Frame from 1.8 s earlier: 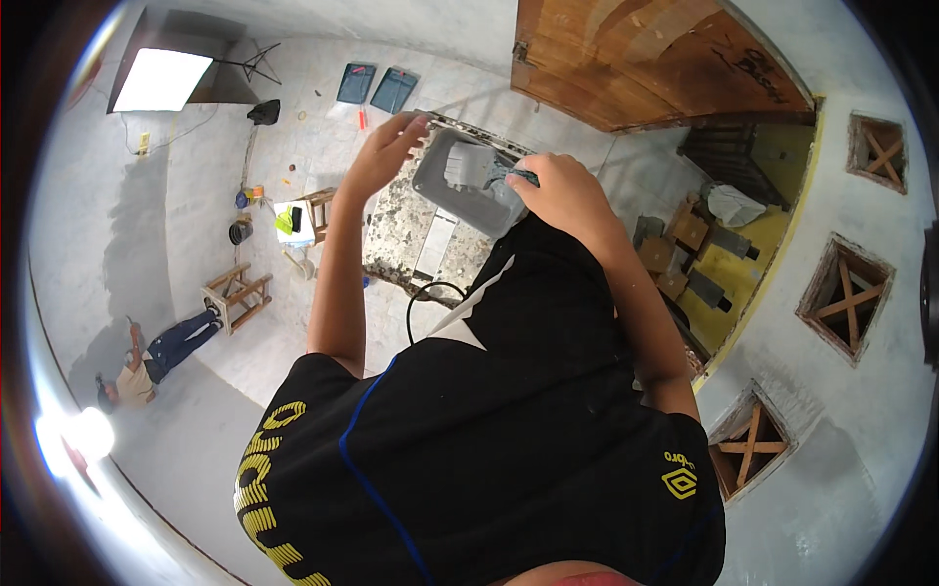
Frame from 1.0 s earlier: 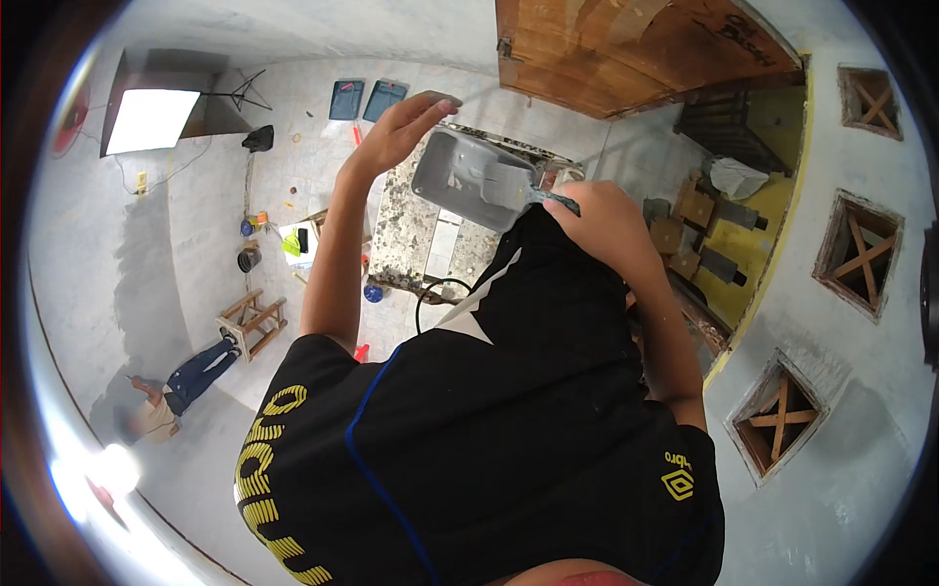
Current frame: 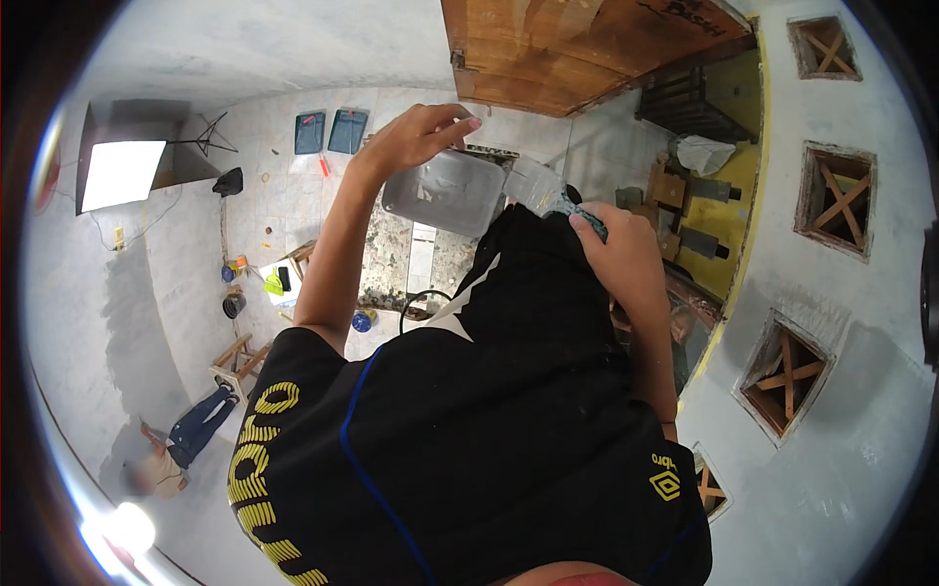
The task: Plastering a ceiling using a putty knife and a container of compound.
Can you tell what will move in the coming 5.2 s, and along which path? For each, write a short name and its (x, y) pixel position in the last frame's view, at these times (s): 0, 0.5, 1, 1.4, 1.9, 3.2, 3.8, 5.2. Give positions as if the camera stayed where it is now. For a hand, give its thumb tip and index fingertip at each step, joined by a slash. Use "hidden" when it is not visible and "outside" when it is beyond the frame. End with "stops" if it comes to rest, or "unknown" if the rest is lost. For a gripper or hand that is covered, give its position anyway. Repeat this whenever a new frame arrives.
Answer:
wide paint brush with green handle: (558, 199) (527, 202) (536, 214) (551, 194) (664, 179) (804, 308) (747, 276) (832, 339)
left hand: (472, 123)/(464, 130) (455, 112)/(460, 119) (467, 123)/(466, 132) (474, 124)/(464, 136) (580, 164)/(573, 143) (799, 302)/(785, 303) (749, 269)/(736, 264) (831, 333)/(817, 325)
right hand: (579, 218)/(584, 211) (563, 231)/(556, 206) (561, 241)/(555, 220) (576, 229)/(569, 205) (659, 224)/(679, 205) (789, 304)/(780, 288) (744, 270)/(734, 262) (820, 332)/(814, 317)

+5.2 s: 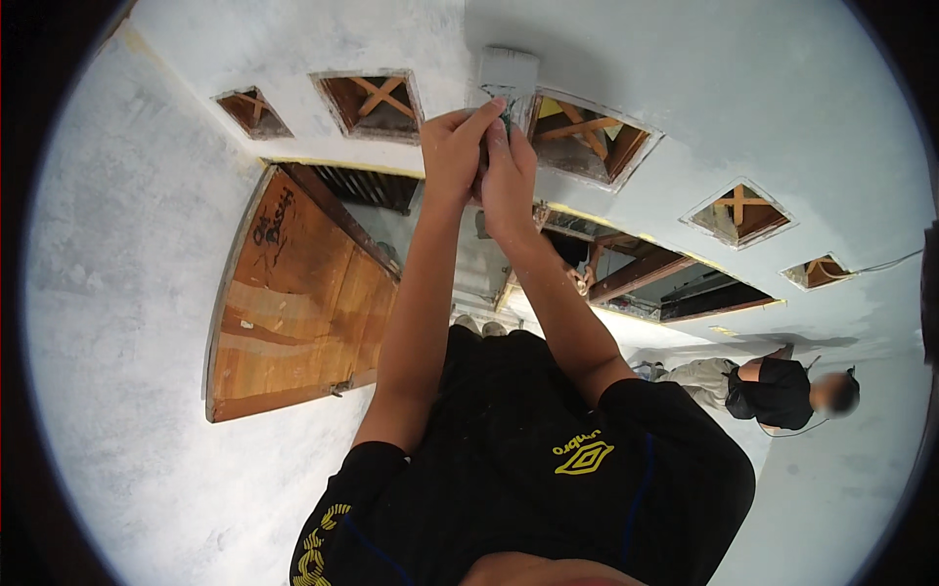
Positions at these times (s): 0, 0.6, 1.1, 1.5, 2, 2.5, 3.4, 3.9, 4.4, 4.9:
wide paint brush with green handle: (503, 105) (495, 192) (490, 141) (489, 200) (481, 169) (487, 141) (484, 192) (487, 122) (481, 205) (476, 215)
left hand: (496, 111)/(490, 138) (491, 191)/(489, 211) (489, 150)/(489, 177) (485, 205)/(478, 225) (473, 175)/(471, 199) (481, 150)/(479, 178) (479, 191)/(477, 213) (480, 132)/(483, 156) (477, 207)/(476, 225) (472, 215)/(468, 230)
right hand: (498, 128)/(483, 144) (497, 200)/(487, 218) (498, 162)/(484, 179) (487, 210)/(478, 229) (480, 182)/(467, 200) (488, 165)/(471, 174) (483, 198)/(471, 216) (490, 149)/(473, 160) (480, 213)/(473, 230) (474, 219)/(470, 236)

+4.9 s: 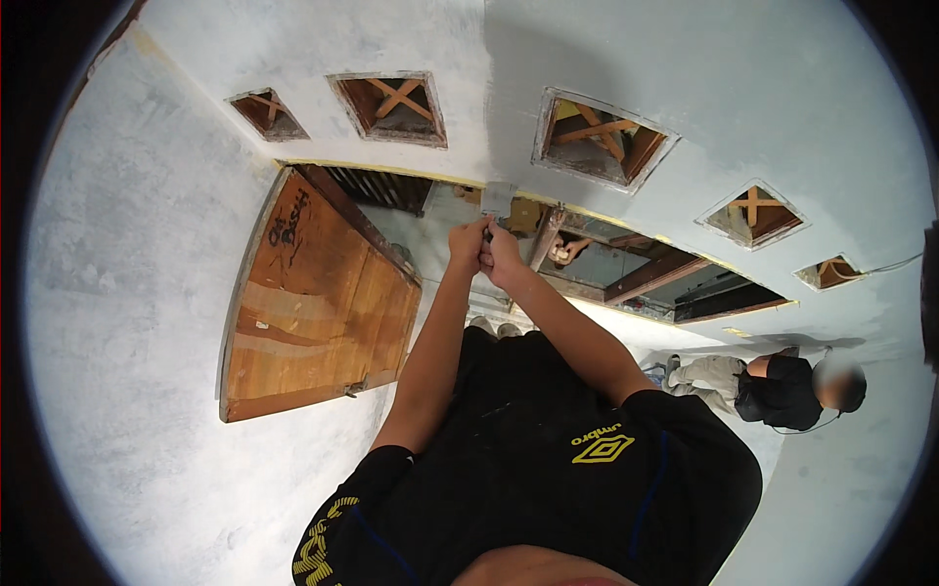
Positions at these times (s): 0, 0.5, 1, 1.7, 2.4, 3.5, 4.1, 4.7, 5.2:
wide paint brush with green handle: (493, 214) (498, 116) (488, 128) (455, 250) (406, 472) (431, 437) (433, 426) (427, 399) (428, 427)
left hand: (488, 214)/(485, 229) (488, 116)/(484, 137) (480, 134)/(482, 157) (455, 266)/(444, 271) (386, 519)/(383, 510) (380, 477)/(376, 467) (383, 467)/(386, 462) stops
right hand: (491, 218)/(487, 235) (492, 130)/(477, 148) (487, 146)/(473, 164) (474, 246)/(466, 266) (415, 465)/(410, 451) (438, 426)/(434, 416) (447, 417)/(443, 405) (440, 391)/(434, 376) (434, 416)/(448, 407)

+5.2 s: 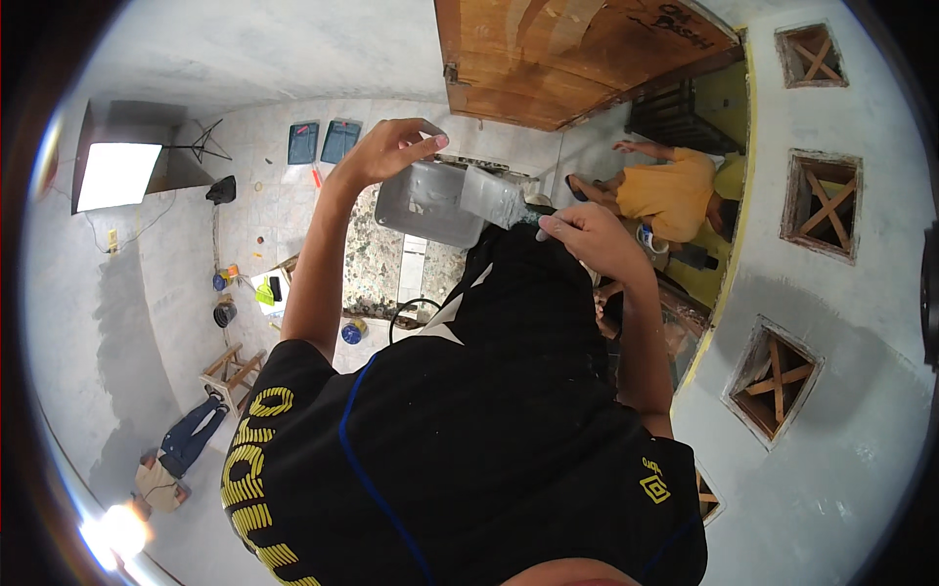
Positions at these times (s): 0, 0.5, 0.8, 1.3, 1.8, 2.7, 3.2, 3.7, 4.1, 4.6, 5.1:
wide paint brush with green handle: (521, 211) (535, 224) (573, 209) (714, 261) (712, 273) (796, 314) (797, 302) (710, 272) (827, 331) (720, 271) (845, 344)
left hand: (443, 140)/(436, 141) (428, 125)/(432, 141) (436, 120)/(437, 129) (642, 215)/(639, 208) (715, 263)/(689, 267) (796, 316)/(781, 315) (792, 302)/(779, 294) (712, 272)/(699, 268) (826, 333)/(811, 329) (719, 271)/(703, 264) (838, 348)/(826, 342)
right hand: (546, 223)/(548, 235) (558, 235)/(558, 233) (591, 226)/(590, 225) (697, 275)/(689, 268) (707, 270)/(700, 267) (785, 303)/(787, 297) (784, 293)/(790, 292) (709, 265)/(706, 258) (811, 315)/(814, 314) (717, 267)/(711, 259) (824, 329)/(831, 330)

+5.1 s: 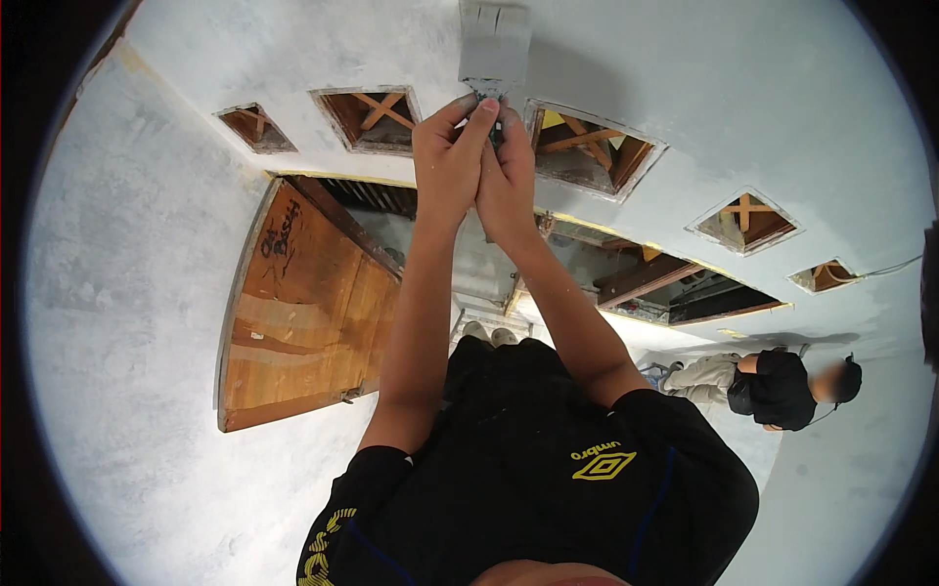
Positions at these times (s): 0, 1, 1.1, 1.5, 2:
wide paint brush with green handle: (490, 85) (491, 222) (489, 222) (487, 212) (482, 102)
left hand: (490, 107)/(497, 117) (490, 226)/(489, 240) (489, 226)/(488, 241) (487, 211)/(488, 226) (480, 110)/(487, 128)
right hand: (478, 133)/(484, 107) (483, 234)/(481, 241) (481, 236)/(479, 240) (480, 224)/(478, 226) (463, 145)/(471, 117)

